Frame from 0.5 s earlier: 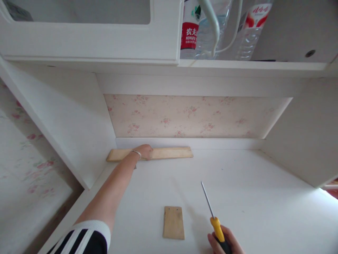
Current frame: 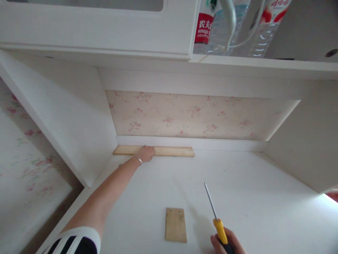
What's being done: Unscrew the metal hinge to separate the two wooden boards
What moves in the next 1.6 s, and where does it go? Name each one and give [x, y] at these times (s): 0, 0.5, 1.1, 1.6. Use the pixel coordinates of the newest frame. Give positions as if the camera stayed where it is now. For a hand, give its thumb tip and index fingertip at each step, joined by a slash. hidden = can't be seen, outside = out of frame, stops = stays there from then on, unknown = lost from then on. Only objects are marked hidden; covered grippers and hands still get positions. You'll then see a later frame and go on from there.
yellow and black screwdriver: hidden hidden [211, 225] [205, 221]
small wooden board: [176, 224] [173, 217] [146, 167] [141, 162]
left hand: [154, 156]/[154, 157] [168, 241]/[169, 225] [139, 179]/[142, 178] [135, 171]/[136, 172]

